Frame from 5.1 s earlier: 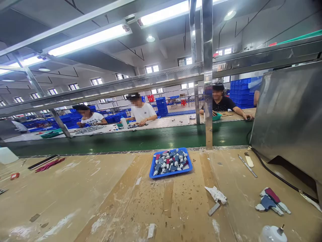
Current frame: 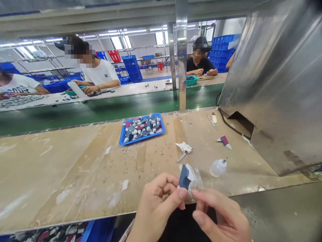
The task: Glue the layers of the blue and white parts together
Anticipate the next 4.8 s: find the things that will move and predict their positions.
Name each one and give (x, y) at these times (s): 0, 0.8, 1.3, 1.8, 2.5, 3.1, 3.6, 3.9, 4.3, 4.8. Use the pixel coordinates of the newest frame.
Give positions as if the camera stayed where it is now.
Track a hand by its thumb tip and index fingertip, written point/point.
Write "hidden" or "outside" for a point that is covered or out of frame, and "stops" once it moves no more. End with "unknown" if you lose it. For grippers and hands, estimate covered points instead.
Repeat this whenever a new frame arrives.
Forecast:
blue and white layered part: (186, 179) (186, 194) (186, 196) (185, 201) (196, 215) (185, 198) (182, 181) (185, 178) (187, 173) (190, 184)
clear needle-tip glue bottle: (218, 168) (218, 168) (218, 168) (218, 168) (218, 168) (218, 168) (218, 168) (224, 167) (228, 163) (231, 159)
left hand: (187, 187)/(181, 193) (185, 210)/(181, 209) (183, 210)/(181, 208) (188, 212)/(186, 218) (194, 219)/(194, 211) (184, 200)/(185, 198) (178, 186)/(182, 184) (185, 183)/(186, 180) (187, 180)/(189, 178) (183, 192)/(190, 189)
right hand: (187, 218)/(188, 199) (186, 217)/(182, 218) (192, 209)/(189, 209) (190, 196)/(185, 187) (210, 218)/(185, 227) (215, 200)/(194, 222) (221, 176)/(231, 165) (221, 176)/(224, 167) (235, 169)/(233, 162) (241, 163)/(231, 161)

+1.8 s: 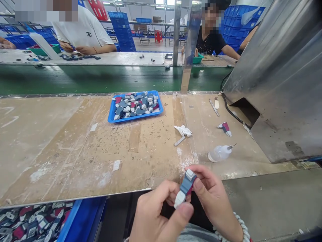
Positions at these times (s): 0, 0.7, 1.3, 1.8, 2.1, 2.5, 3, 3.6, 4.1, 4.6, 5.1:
blue and white layered part: (186, 186) (197, 200) (184, 182) (179, 165) (182, 161) (185, 157) (186, 167) (187, 171) (188, 171) (188, 171) (184, 172)
clear needle-tip glue bottle: (219, 154) (219, 154) (219, 154) (219, 154) (227, 153) (235, 150) (240, 146) (232, 156) (224, 162) (224, 161) (235, 156)
left hand: (190, 198)/(184, 201) (196, 205)/(195, 196) (182, 184)/(184, 182) (175, 169)/(179, 167) (181, 166)/(183, 164) (184, 163)/(187, 162) (179, 174)/(188, 172) (181, 176)/(187, 177) (182, 176)/(188, 178) (182, 176)/(188, 178) (179, 182)/(186, 183)
right hand: (191, 181)/(186, 172) (214, 205)/(182, 208) (216, 185)/(190, 203) (219, 161)/(229, 151) (220, 161)/(222, 152) (239, 156)/(235, 148) (246, 149)/(233, 147) (232, 171)/(220, 162) (226, 180)/(213, 166) (227, 177)/(213, 165) (244, 168)/(226, 159)

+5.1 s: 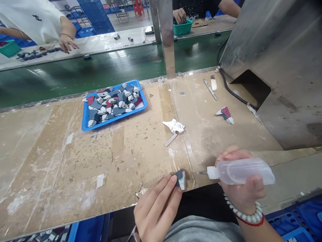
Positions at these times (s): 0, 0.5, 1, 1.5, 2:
clear needle-tip glue bottle: (241, 172) (237, 180) (237, 184) (230, 186) (241, 189)
left hand: (174, 192)/(181, 192) (181, 194)/(185, 188) (178, 185)/(182, 189) (177, 179)/(182, 188) (175, 178)/(179, 189)
right hand: (253, 180)/(228, 164) (237, 190)/(217, 171) (231, 198)/(214, 172) (221, 208)/(207, 173) (232, 190)/(223, 163)

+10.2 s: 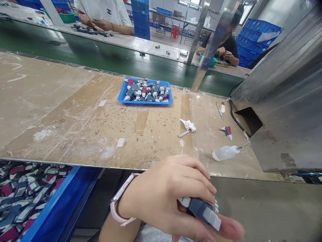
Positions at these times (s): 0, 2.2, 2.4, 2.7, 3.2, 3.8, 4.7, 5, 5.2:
maroon, blue and white layered part: (227, 131) (227, 131) (227, 131) (225, 127) (185, 151) (191, 179) (190, 186) (185, 182) (184, 182)
left hand: outside/(216, 208) (172, 146)/(170, 143) (209, 134)/(219, 133) (223, 128)/(220, 125) (177, 145)/(176, 149) (179, 182)/(186, 172) (175, 192)/(182, 180) (174, 187)/(178, 174) (173, 186)/(178, 173)

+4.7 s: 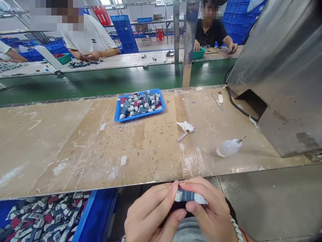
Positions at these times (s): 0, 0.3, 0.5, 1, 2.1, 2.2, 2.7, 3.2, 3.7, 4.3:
maroon, blue and white layered part: (189, 196) (185, 192) (185, 191) (182, 208) (187, 201) (187, 202) (184, 212) (182, 213) (177, 204) (186, 211)
left hand: (177, 204)/(179, 192) (176, 198)/(177, 185) (176, 196)/(176, 184) (178, 202)/(182, 196) (181, 197)/(188, 186) (181, 197)/(188, 187) (185, 240)/(188, 201) (184, 218)/(182, 203) (170, 205)/(171, 193) (170, 205)/(179, 196)
right hand: (185, 210)/(178, 189) (184, 204)/(177, 184) (183, 201)/(175, 183) (182, 186)/(170, 225) (192, 192)/(190, 216) (190, 194)/(192, 223) (186, 200)/(178, 220) (184, 196)/(165, 211) (183, 237)/(175, 195) (183, 220)/(178, 199)

